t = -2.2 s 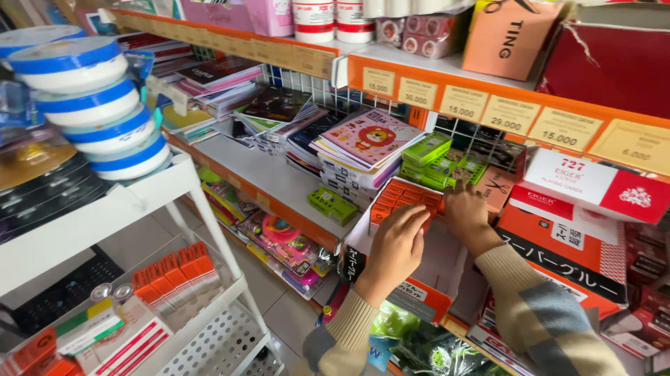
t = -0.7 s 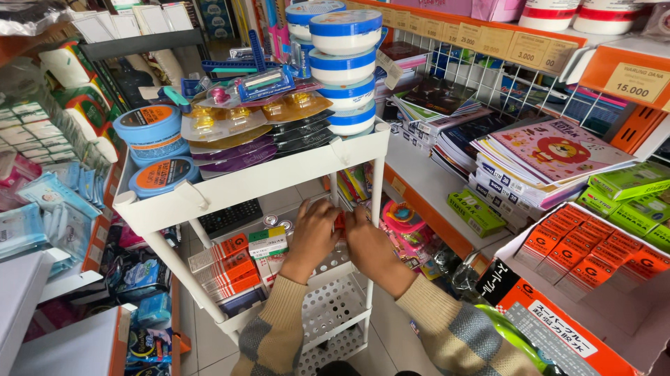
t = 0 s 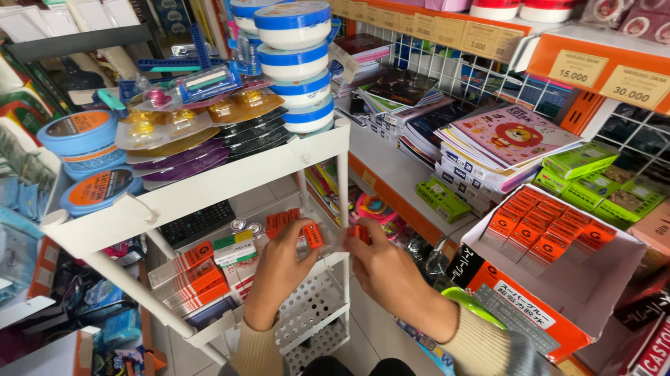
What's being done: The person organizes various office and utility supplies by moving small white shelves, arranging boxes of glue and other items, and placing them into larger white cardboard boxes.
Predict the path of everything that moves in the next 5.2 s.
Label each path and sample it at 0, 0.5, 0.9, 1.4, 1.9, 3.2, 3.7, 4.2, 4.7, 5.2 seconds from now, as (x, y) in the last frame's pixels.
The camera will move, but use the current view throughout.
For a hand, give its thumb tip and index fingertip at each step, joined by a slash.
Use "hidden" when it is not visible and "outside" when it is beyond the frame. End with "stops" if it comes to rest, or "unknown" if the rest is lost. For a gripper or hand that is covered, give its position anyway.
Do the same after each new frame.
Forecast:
small orange glue box: (313, 236) (431, 278) (574, 292) (583, 275) (579, 269) (577, 243) (551, 247) (551, 247) hidden hidden
small orange glue box: (352, 236) (517, 235) (644, 234) (595, 241) (588, 236) (599, 232) hidden hidden hidden hidden
small orange glue box: (274, 226) (274, 226) (274, 226) (274, 226) (274, 226) (274, 226) (274, 226) (274, 226) (286, 229) (291, 225)
left hand: (321, 252)/(314, 224) (421, 293)/(429, 254) (554, 310)/(567, 272) (574, 288)/(578, 255) (578, 284)/(570, 252) (579, 285)/(577, 251) (572, 290)/(583, 260) (356, 252)/(364, 241) (280, 239)/(277, 211) (284, 233)/(286, 213)
right hand: (357, 259)/(347, 245) (565, 250)/(536, 221) (668, 241)/(668, 228) (605, 248)/(606, 238) (605, 245)/(608, 234) (585, 249)/(589, 241) (600, 242)/(593, 243) (423, 247)/(426, 235) (307, 240)/(300, 213) (298, 236)/(292, 213)

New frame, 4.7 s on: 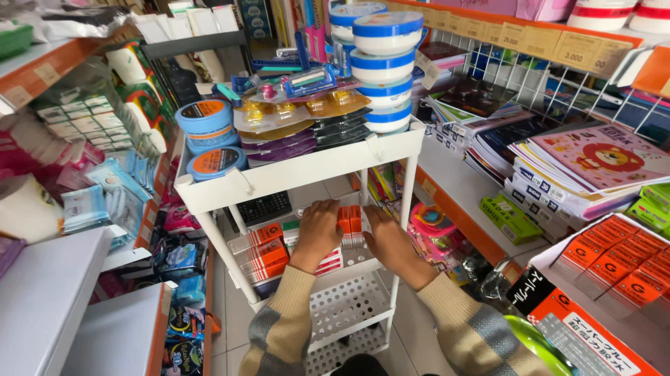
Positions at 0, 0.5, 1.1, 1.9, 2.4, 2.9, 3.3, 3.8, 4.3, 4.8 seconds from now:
small orange glue box: (345, 222) (349, 220) (367, 236) (669, 315) outside outside outside outside (667, 303) hidden
small orange glue box: (356, 221) (357, 220) (388, 255) outside outside outside outside outside outside hidden
left hand: (339, 230)/(339, 204) (343, 226)/(347, 208) (374, 254)/(374, 222) (669, 343)/outside outside outside outside outside/(665, 280) outside/(661, 298) (439, 277)/(440, 268)
right hand: (365, 234)/(362, 209) (357, 229)/(354, 208) (387, 262)/(390, 236) outside outside outside outside outside outside (453, 296)/(462, 273)

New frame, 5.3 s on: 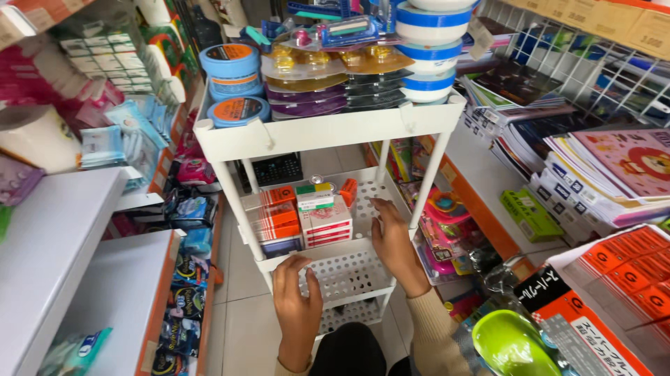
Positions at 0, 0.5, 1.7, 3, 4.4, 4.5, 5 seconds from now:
small orange glue box: (349, 191) (349, 191) (355, 201) outside outside outside outside
small orange glue box: (278, 226) (278, 226) (287, 213) outside outside outside outside
left hand: (307, 271)/(308, 261) (293, 229)/(297, 211) (288, 221)/(285, 220) (662, 335)/outside outside outside outside
right hand: (378, 220)/(370, 200) (364, 208)/(349, 180) (357, 213)/(354, 194) outside outside outside outside

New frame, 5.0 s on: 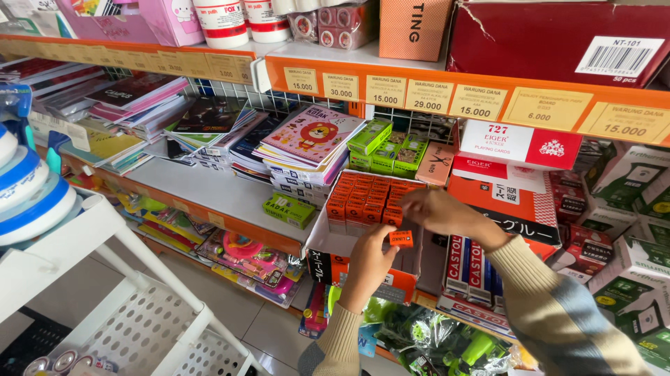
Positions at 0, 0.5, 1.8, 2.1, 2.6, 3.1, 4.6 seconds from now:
open white and orange super glue display carton: (366, 234) (364, 231) (359, 265) (358, 269) (358, 269) (355, 270) (346, 282)
small orange glue box: (401, 239) (421, 204) (413, 221) (406, 226) (405, 235) stops
small orange glue box: hidden hidden (317, 268) (317, 268) (318, 260) (316, 256) (315, 237)
left hand: (397, 247)/(396, 230) (421, 268)/(397, 259) (412, 343)/(362, 315) (314, 294)/(317, 278) (306, 296)/(306, 288) (315, 296)/(307, 293) (313, 303)/(300, 279)
right hand: (407, 214)/(397, 203) (424, 208)/(421, 186) (426, 224)/(414, 210) (427, 221)/(418, 213) (322, 270)/(314, 258) (315, 264)/(321, 263) (314, 245)/(320, 205)

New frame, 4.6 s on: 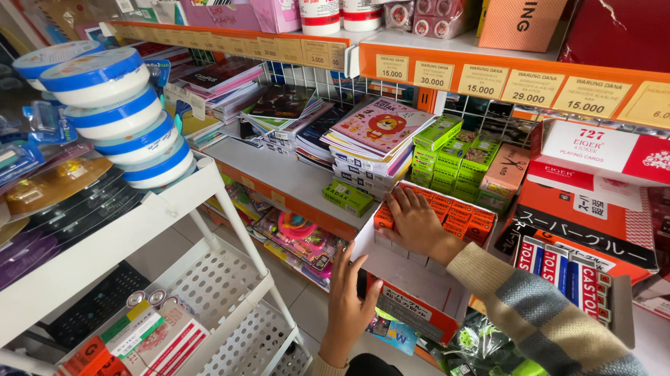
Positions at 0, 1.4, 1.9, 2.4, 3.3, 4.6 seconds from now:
small orange glue boxes held together: hidden outside outside outside outside (484, 238)
small orange glue box: hidden outside outside outside (265, 331) (499, 225)
left hand: (379, 280)/(368, 257) outside outside outside outside (470, 241)/(487, 220)
right hand: (377, 230)/(387, 192) (216, 354)/(216, 344) (110, 357)/(79, 369) (100, 374)/(77, 360) (296, 304)/(306, 275) (492, 231)/(486, 214)

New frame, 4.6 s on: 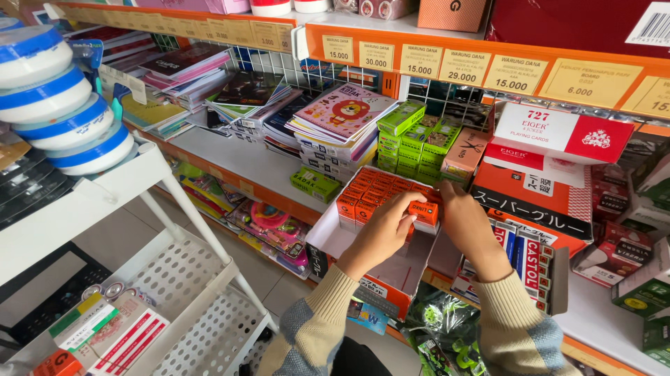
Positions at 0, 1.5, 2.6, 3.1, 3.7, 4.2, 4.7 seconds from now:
small orange glue boxes held together: (422, 213) (408, 228) stops
small orange glue box: (437, 201) (420, 225) (420, 225) (420, 225) (420, 225) (420, 225) hidden
small orange glue box: (54, 364) (54, 364) outside outside (189, 340) (413, 250) (424, 236)
left hand: (410, 217)/(424, 197) (299, 285)/(305, 266) outside outside (183, 371)/(177, 357) (394, 307)/(373, 271) (423, 310)/(394, 278)
right hand: (438, 209)/(433, 192) (324, 300)/(318, 288) outside outside (186, 364)/(179, 340) (425, 267)/(430, 244) (433, 232)/(432, 209)

